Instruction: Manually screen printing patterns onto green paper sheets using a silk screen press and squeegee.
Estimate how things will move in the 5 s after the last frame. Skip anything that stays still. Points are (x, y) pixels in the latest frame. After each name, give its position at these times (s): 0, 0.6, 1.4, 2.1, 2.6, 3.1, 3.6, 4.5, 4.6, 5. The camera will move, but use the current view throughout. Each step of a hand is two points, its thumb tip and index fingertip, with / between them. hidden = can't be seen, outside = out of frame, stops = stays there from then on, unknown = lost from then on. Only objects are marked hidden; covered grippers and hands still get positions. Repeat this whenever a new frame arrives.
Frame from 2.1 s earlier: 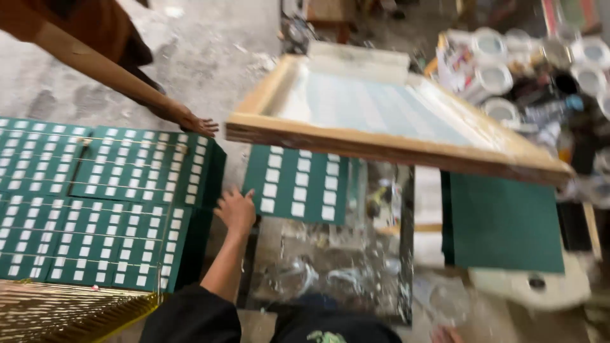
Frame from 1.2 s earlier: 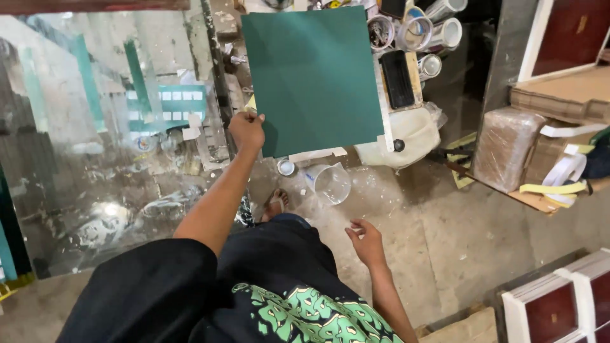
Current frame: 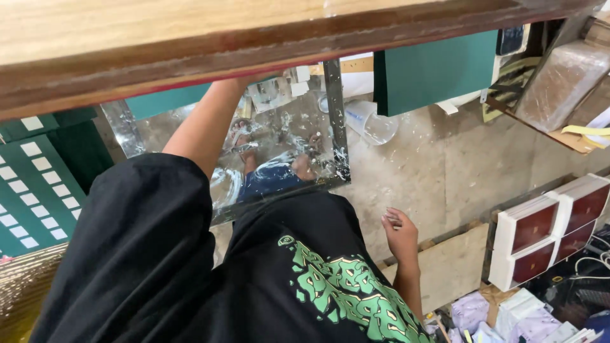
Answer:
wooden silk screen frame: (248, 38) (248, 38) outside outside outside outside (172, 2) outside outside outside
ink-covered squeegee: hidden hidden hidden outside outside (243, 28) (255, 81) outside outside outside
green paper sheet: (172, 100) (199, 79) (271, 51) stops
left hand: (280, 48)/(281, 25) (283, 88)/(268, 24) unknown
right hand: (382, 218)/(388, 209) (390, 215)/(395, 206) (534, 92)/(549, 84) outside outside (228, 23)/(213, 8) (245, 95)/(234, 74) unknown

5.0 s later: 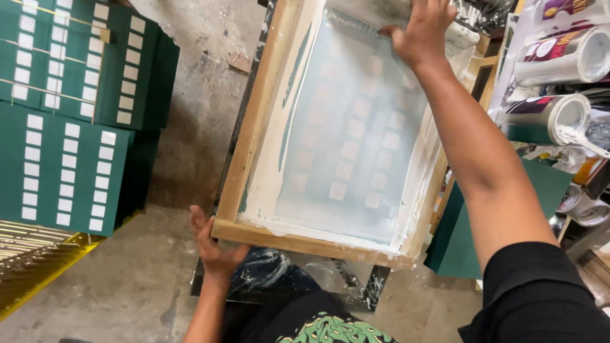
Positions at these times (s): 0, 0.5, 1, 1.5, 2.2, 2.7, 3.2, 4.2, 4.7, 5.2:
wooden silk screen frame: (351, 124) outside (369, 213) (369, 213) (369, 213) (369, 213) (369, 213) (359, 117) (339, 82) (334, 90)
ink-covered squeegee: (405, 17) hidden hidden hidden hidden hidden hidden outside hidden hidden
green paper sheet: (539, 195) (539, 195) (479, 235) (458, 221) (311, 165) (265, 162) (284, 164) hidden hidden hidden
left hand: (250, 229)/(214, 216) (262, 300)/(146, 307) (422, 223)/(401, 210) (390, 210)/(383, 211) (276, 131)/(228, 140) (346, 181)/(358, 152) (338, 188)/(362, 134) (222, 227)/(156, 201) (221, 200)/(181, 168) (228, 200)/(183, 169)
right hand: (386, 28)/outside (578, 224)/outside outside outside (392, 318)/(401, 316) (383, 332)/(394, 329) (393, 327)/(401, 322) (419, 6)/outside unknown

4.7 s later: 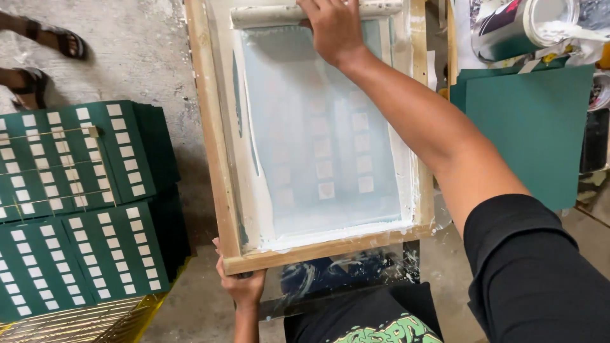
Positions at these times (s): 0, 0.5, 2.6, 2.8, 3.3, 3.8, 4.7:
wooden silk screen frame: (319, 119) (319, 123) (322, 112) (315, 131) (272, 56) stops
green paper sheet: (529, 129) (529, 129) (529, 129) (529, 129) (529, 129) (474, 159) (287, 175)
left hand: (265, 255)/(225, 245) (270, 252)/(227, 243) (262, 255)/(218, 258) (267, 290)/(209, 307) (222, 289)/(174, 281) (420, 189)/(403, 188) (245, 179)/(215, 188)

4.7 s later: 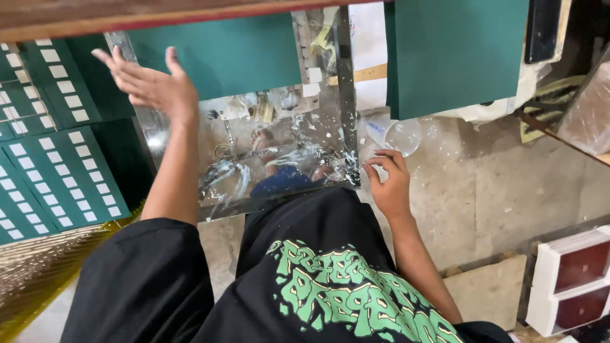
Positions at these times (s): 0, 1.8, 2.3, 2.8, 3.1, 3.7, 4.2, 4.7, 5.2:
wooden silk screen frame: (143, 11) outside outside outside outside (240, 38) outside outside outside
ink-covered squeegee: outside outside outside outside (256, 21) (281, 87) outside hidden hidden
left hand: (170, 52)/(128, 50) (126, 101)/outside (196, 134)/(147, 118) (192, 131)/(149, 113) (204, 130)/(158, 111) (216, 126)/(164, 115) (204, 135)/(161, 125) (197, 141)/(155, 129) (142, 129)/(45, 117)
right hand: (367, 166)/(371, 162) outside outside outside (248, 29)/(239, 18) (268, 103)/(267, 78) outside unknown

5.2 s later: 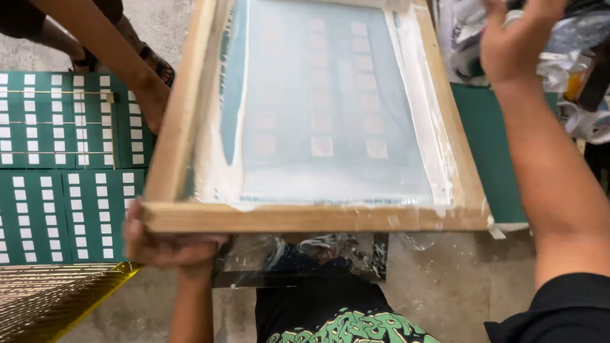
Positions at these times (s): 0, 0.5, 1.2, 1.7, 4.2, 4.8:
wooden silk screen frame: (319, 100) (314, 147) (314, 147) (314, 147) (284, 88) (284, 114)
ink-covered squeegee: hidden hidden hidden hidden (288, 19) (288, 184)
green paper sheet: (491, 157) (491, 157) (400, 166) (280, 154) stops
left hand: (218, 238)/(138, 223) (370, 158)/(357, 158) (312, 175)/(303, 179) (254, 121)/(209, 113) (222, 211)/(182, 194) (230, 197)/(184, 184)
right hand: (519, 25)/(540, 11) (478, 296)/(482, 297) (443, 282)/(446, 281) (381, 266)/(384, 263) (305, 24)/(299, 12) (299, 176)/(293, 163)

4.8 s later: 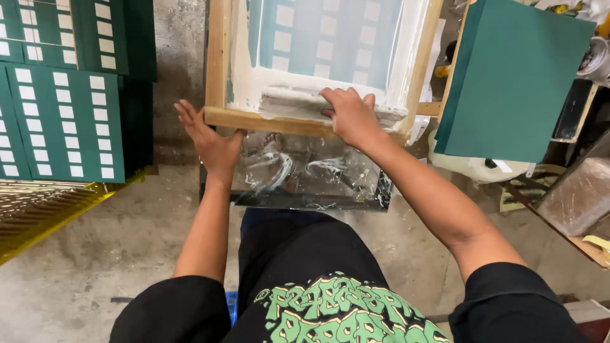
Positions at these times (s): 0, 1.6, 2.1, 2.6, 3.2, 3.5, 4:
wooden silk screen frame: (322, 33) outside (529, 47) stops
ink-covered squeegee: (334, 107) outside hidden hidden hidden hidden hidden
green paper sheet: (517, 81) (517, 81) (517, 81) (463, 88) (468, 96) (415, 105) (286, 48)
left hand: (248, 128)/(200, 106) (237, 145)/(171, 117) (262, 127)/(220, 76) (424, 124)/(406, 122) (409, 122)/(404, 120) (346, 132)/(349, 121) (221, 35)/(222, 24)

